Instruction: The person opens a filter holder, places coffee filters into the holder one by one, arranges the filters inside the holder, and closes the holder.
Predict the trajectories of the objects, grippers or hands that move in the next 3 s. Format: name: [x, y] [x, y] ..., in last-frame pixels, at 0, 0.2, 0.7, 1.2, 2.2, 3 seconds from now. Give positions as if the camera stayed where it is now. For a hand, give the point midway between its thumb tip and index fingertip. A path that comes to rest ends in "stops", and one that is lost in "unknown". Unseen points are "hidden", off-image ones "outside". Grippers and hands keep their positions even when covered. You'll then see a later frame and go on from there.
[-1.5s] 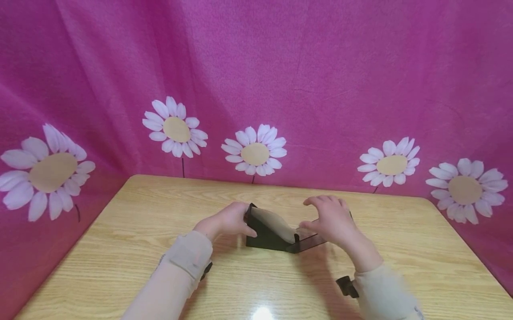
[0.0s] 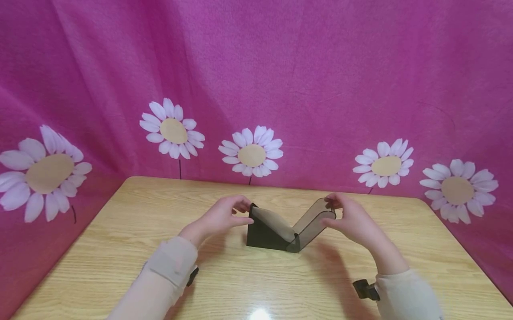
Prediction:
smoky transparent filter holder lid: [313, 223] [309, 222] [300, 221] [294, 219] [277, 221] [271, 223]
right hand: [322, 207] [315, 207] [302, 211] [295, 220] [284, 227] [282, 229]

